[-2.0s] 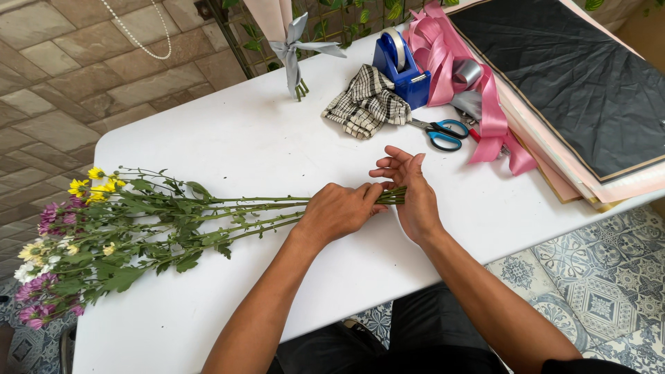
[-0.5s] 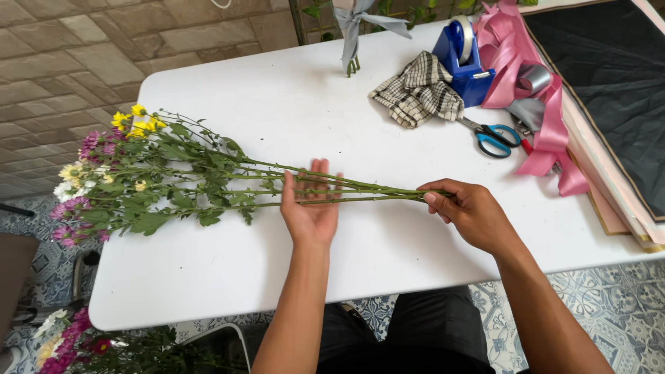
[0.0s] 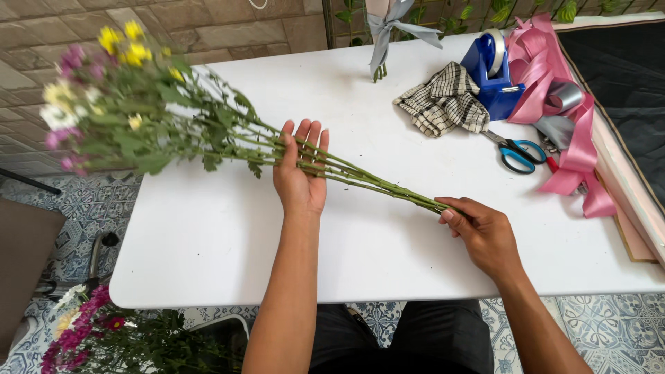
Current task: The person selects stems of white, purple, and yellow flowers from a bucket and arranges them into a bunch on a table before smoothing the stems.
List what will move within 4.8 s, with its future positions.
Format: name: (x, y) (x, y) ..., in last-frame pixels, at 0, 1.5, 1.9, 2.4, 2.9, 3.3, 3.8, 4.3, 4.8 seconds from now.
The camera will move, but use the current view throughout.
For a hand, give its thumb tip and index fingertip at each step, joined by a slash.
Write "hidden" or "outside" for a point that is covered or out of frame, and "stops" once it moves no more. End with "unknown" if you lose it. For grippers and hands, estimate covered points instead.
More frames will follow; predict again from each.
bunch of white, purple and yellow flowers: (223, 137) (278, 142) (278, 142) (280, 145) stops
left hand: (287, 136)/(292, 124) (409, 190)/(398, 174) (412, 197)/(397, 173) (409, 192)/(392, 171) (405, 185)/(389, 165) (406, 183)/(395, 172) (411, 186)/(397, 175) (402, 186)/(398, 168) (399, 186)/(396, 165)
right hand: (448, 212)/(438, 202) (451, 231)/(448, 213) (464, 222)/(452, 214) (459, 231)/(461, 223) (464, 233)/(464, 224) (459, 232)/(482, 215) (451, 218)/(446, 206) (454, 212)/(443, 205) (447, 216)/(439, 202)

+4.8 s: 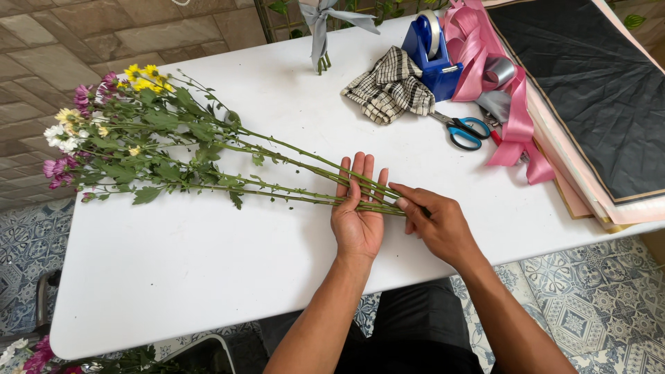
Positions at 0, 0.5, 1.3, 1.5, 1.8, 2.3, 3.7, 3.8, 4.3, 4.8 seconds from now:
bunch of white, purple and yellow flowers: (221, 157) (221, 156) (213, 152) (210, 155) (194, 158) (208, 175) (225, 178) (226, 173) (230, 169) (225, 167)
left hand: (353, 180)/(348, 158) (296, 160)/(294, 164) (288, 160)/(279, 161) (281, 162)/(265, 157) (272, 166)/(253, 162) (272, 166)/(266, 166) (395, 213)/(378, 221) (396, 205)/(385, 216) (403, 185)/(391, 205) (400, 196)/(388, 192)
right hand: (403, 203)/(394, 190) (405, 200)/(396, 187) (403, 204)/(394, 192) (399, 204)/(390, 193) (396, 205)/(387, 196) (401, 197)/(392, 190) (409, 208)/(399, 198) (412, 212)/(416, 179) (401, 208)/(441, 155) (423, 181)/(410, 185)

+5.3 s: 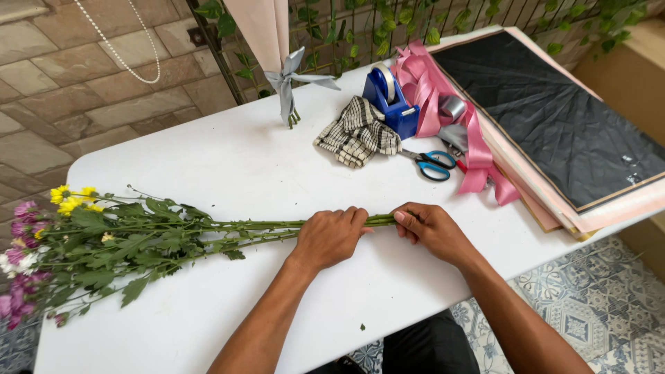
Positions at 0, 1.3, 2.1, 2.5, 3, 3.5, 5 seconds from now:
left hand: (369, 227)/(355, 223) (356, 224)/(346, 223) (359, 224)/(349, 222) (357, 223)/(348, 222) (363, 224)/(349, 222) stops
right hand: (397, 212)/(391, 226) (411, 112)/(410, 122) (403, 190)/(407, 151) (426, 147)/(425, 140) (464, 205)/(459, 198) (477, 180)/(466, 194) (581, 305)/(586, 275)

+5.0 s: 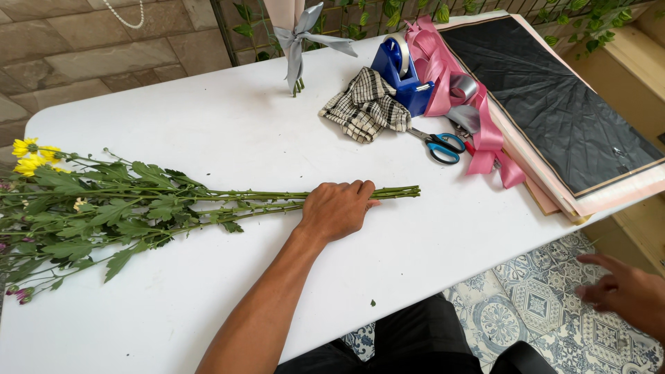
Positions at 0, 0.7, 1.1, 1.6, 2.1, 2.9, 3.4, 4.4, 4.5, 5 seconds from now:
strip of clear tape: hidden hidden hidden hidden (428, 105) (440, 121) (403, 211) (378, 201) stops
left hand: (376, 199)/(360, 196) (373, 197)/(360, 196) (373, 196)/(359, 196) (373, 197)/(360, 197) (374, 198)/(361, 196) (374, 197)/(362, 194) (375, 198)/(362, 194) (373, 195)/(373, 177) (373, 195)/(374, 177) (377, 196)/(381, 167)
right hand: (573, 286)/(577, 258) (431, 76)/(431, 83) (433, 67)/(420, 71) (443, 88)/(448, 107) (432, 112)/(435, 125) (443, 112)/(440, 116) (388, 207)/(387, 214) (398, 204)/(393, 205) (400, 204)/(395, 206) (391, 206)/(387, 209)

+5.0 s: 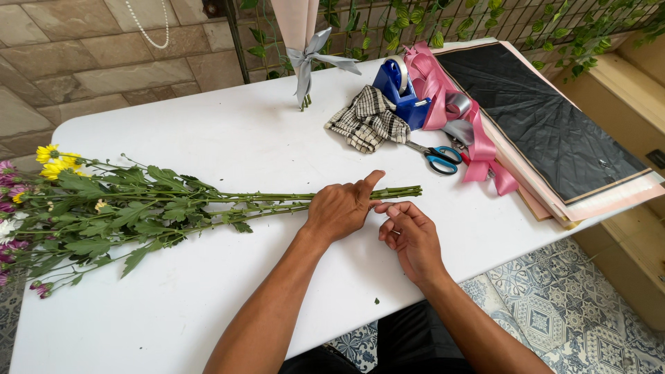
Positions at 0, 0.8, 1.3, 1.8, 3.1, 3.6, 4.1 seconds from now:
strip of clear tape: (378, 206) (380, 208) (382, 211) (384, 198) (392, 203) (387, 207) (385, 202)
left hand: (378, 200)/(381, 173) (370, 200)/(373, 190) (378, 191)/(375, 184) (379, 205)/(376, 197) (378, 213)/(376, 204) (381, 213)/(379, 204) (378, 215)/(375, 208)
right hand: (391, 209)/(388, 212) (384, 209)/(382, 213) (385, 219)/(382, 225) (384, 205)/(382, 202) (400, 195)/(395, 196) (387, 205)/(375, 202) (390, 190)/(383, 175)

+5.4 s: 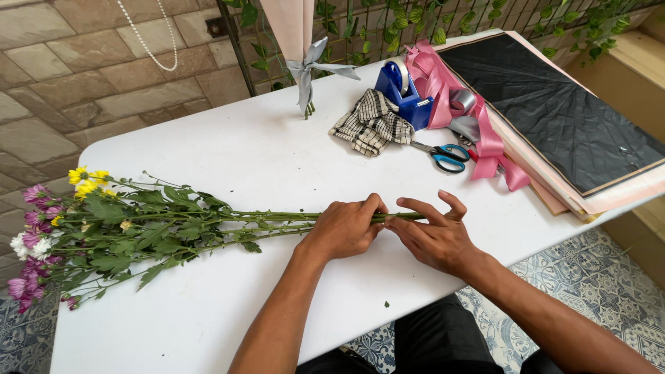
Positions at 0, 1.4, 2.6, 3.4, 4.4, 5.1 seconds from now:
bunch of white, purple and yellow flowers: (218, 226) (215, 229) (220, 248) (232, 227) (255, 218) (251, 214)
left hand: (381, 226)/(378, 215) (371, 233)/(377, 211) (294, 254)/(302, 249) (248, 229)/(249, 218) (270, 222)/(276, 223) (264, 236)/(260, 235)
right hand: (394, 226)/(389, 223) (390, 231)/(391, 209) (381, 275)/(392, 285) (382, 299)/(390, 322) (369, 294)/(363, 302) (368, 274)/(360, 285)

